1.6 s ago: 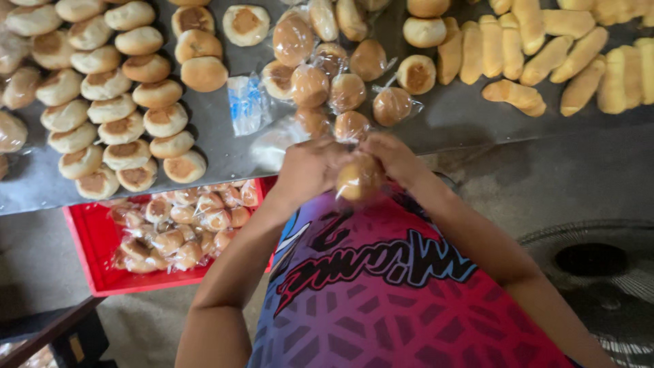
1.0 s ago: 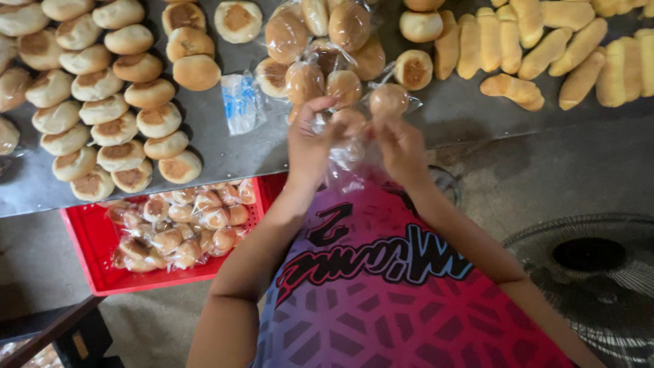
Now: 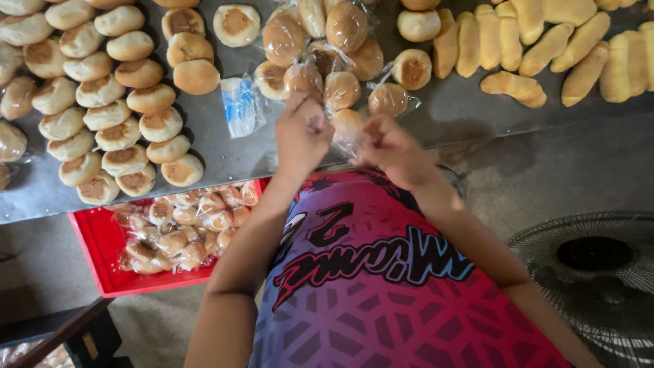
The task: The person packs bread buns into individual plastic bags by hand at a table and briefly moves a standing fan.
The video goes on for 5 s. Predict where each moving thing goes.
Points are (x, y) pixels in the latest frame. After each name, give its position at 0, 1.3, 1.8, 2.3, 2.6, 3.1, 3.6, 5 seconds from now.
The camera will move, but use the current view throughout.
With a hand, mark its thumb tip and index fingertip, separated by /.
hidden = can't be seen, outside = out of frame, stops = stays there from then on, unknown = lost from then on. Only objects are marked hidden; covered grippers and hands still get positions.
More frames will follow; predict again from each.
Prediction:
round bread bun: (411, 68) (361, 113) (380, 182) (350, 99) (359, 154) (353, 156) (375, 186) (264, 41)
black standing fan: (595, 274) (595, 274) (595, 274) (595, 274) (595, 274) (595, 274) (595, 274) (604, 201)
bunch of clear plastic bags: (278, 155) (285, 148) (315, 177) (312, 167) (337, 185) (280, 156) (309, 202) (397, 223)
clear plastic bag: (347, 138) (361, 116) (382, 177) (353, 105) (358, 151) (353, 156) (374, 184) hidden
left hand: (327, 117)/(317, 122) (346, 132)/(355, 87) (351, 166)/(345, 130) (345, 132)/(352, 129) (342, 118)/(345, 121) (346, 152)/(353, 120) (377, 172)/(370, 159) (382, 234)/(383, 211)
right hand: (372, 140)/(368, 129) (364, 133)/(370, 115) (369, 139)/(382, 131) (378, 125)/(377, 130) (383, 126)/(376, 126) (355, 128)/(352, 129) (369, 151)/(366, 150) (563, 232)/(555, 232)

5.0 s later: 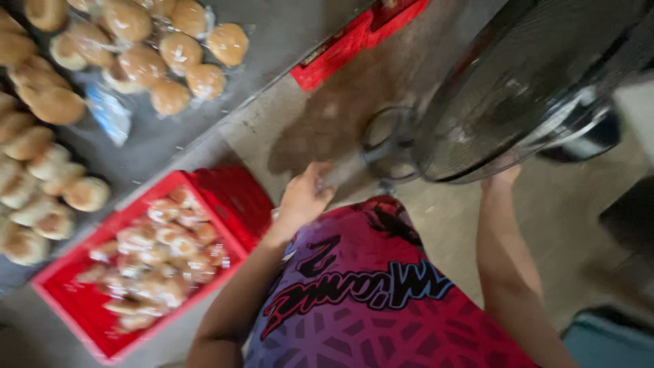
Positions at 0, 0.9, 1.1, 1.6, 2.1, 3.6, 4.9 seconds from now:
black standing fan: (531, 92) outside outside outside outside hidden outside
bunch of clear plastic bags: (342, 172) (407, 118) (421, 98) (450, 72) (444, 80) (316, 140) (259, 81)
clear plastic bag: hidden hidden hidden hidden hidden (336, 74) (314, 15)
left hand: (332, 187)/(326, 165) (424, 90)/(404, 52) (453, 63)/(440, 17) (479, 29)/outside (469, 38)/outside (327, 98)/(326, 95) (308, 38)/(300, 1)
right hand: (503, 133)/(498, 136) (515, 19)/(507, 27) (536, 15)/(527, 22) (553, 7)/(545, 12) (566, 5)/(559, 9) (326, 43)/(324, 40) outside

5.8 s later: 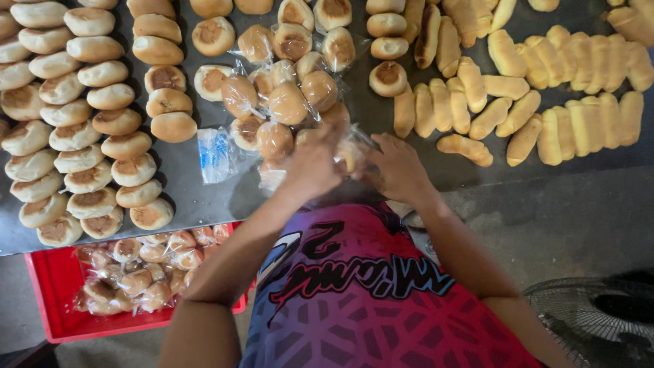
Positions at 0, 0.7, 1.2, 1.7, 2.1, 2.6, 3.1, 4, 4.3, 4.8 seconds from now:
round bread bun: (350, 156) (373, 107) (363, 120) (343, 189) (337, 170) (357, 184) (376, 115) stops
bunch of clear plastic bags: (276, 176) (342, 184) (314, 184) (306, 196) (271, 173) (279, 156) (343, 167) (280, 187) (264, 168) (247, 167)
clear plastic bag: (353, 151) (373, 116) (363, 126) (343, 187) (337, 168) (357, 182) hidden hidden hidden hidden
clear plastic bag: hidden hidden hidden hidden hidden hidden hidden (342, 153) (338, 156) (318, 134)
left hand: (345, 161)/(342, 119) (356, 161)/(367, 149) (341, 153)/(352, 145) (342, 178)/(352, 158) (330, 161)/(333, 154) (351, 166)/(355, 160) (355, 147)/(346, 122) (349, 167)/(347, 162) (320, 148)/(311, 143) (299, 153)/(305, 126)
right hand: (362, 174)/(368, 160) (380, 131)/(373, 129) (378, 151)/(375, 153) (341, 169)/(339, 166) (341, 152)/(334, 151) (367, 154)/(359, 154) (360, 146)/(354, 153) (361, 157)/(362, 143) (360, 158)/(356, 144) (381, 85)/(404, 72)

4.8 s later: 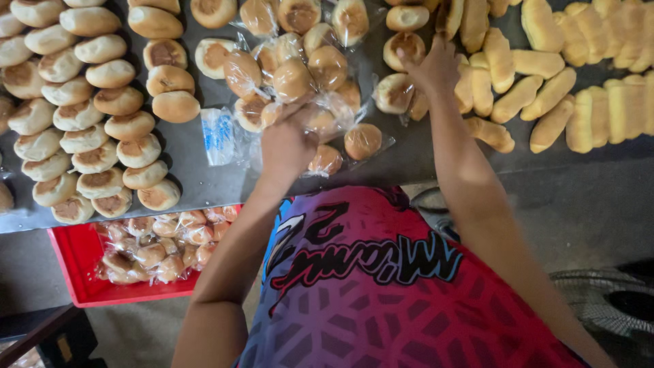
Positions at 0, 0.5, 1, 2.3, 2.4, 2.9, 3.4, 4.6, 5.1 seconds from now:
round bread bun: (404, 51) (362, 99) (357, 134) (356, 175) (345, 176) (354, 169) (372, 88) (366, 50) (366, 50)
bunch of clear plastic bags: (255, 151) (272, 160) (269, 153) (288, 186) (302, 191) (317, 181) (333, 170) (324, 176) (280, 163)
clear plastic bag: (329, 114) (339, 127) (355, 121) (354, 173) (345, 174) (352, 163) hidden hidden hidden
clear plastic bag: hidden hidden hidden hidden hidden hidden hidden (371, 144) (363, 123)
left hand: (309, 135)/(315, 106) (339, 133)/(341, 103) (339, 145)/(333, 108) (352, 166)/(358, 145) (347, 158)/(351, 116) (364, 172)/(371, 162) (347, 134)/(340, 125) (310, 94)/(298, 101) (357, 129)/(347, 133)
right hand: (398, 56)/(425, 40) (369, 114)/(392, 91) (360, 154)/(376, 140) (350, 154)/(351, 154) (339, 143)/(343, 139) (348, 146)/(355, 143) (390, 76)/(378, 71) (425, 97)/(414, 100) (402, 111)/(421, 91)

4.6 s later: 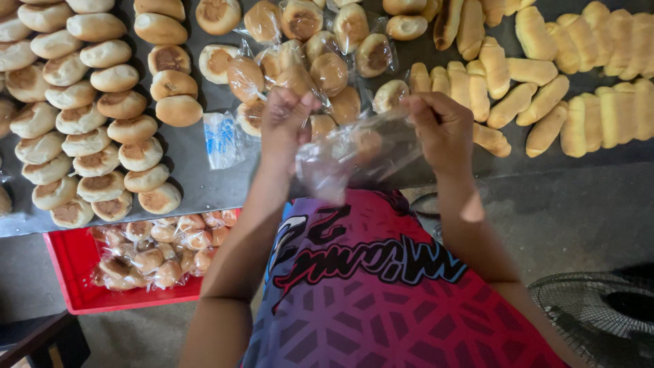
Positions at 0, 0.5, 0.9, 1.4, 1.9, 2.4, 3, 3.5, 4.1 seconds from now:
round bread bun: (407, 28) (407, 28) (407, 28) (376, 26) (382, 27) (386, 46) (388, 44) (424, 69) (340, 125)
bunch of clear plastic bags: (322, 176) (278, 164) (267, 174) (224, 186) (224, 186) (229, 184) (230, 187) (263, 171) hidden
clear plastic bag: (368, 145) (360, 125) (333, 145) (284, 141) (280, 140) (288, 141) (293, 144) (332, 137) (341, 129)
left hand: (308, 96)/(297, 103) (354, 132)/(344, 135) (325, 141)/(314, 139) (275, 148)/(269, 123) (268, 153)/(265, 126) (275, 152)/(276, 124) (277, 154)/(275, 127) (320, 148)/(324, 112) (336, 151)/(331, 96)
right hand: (419, 100)/(409, 103) (397, 114)/(415, 95) (347, 156)/(343, 143) (377, 31)/(383, 16) (386, 18)/(389, 17) (390, 113)/(395, 110) (387, 44)/(411, 31) (442, 74)/(418, 66) (348, 148)/(359, 137)

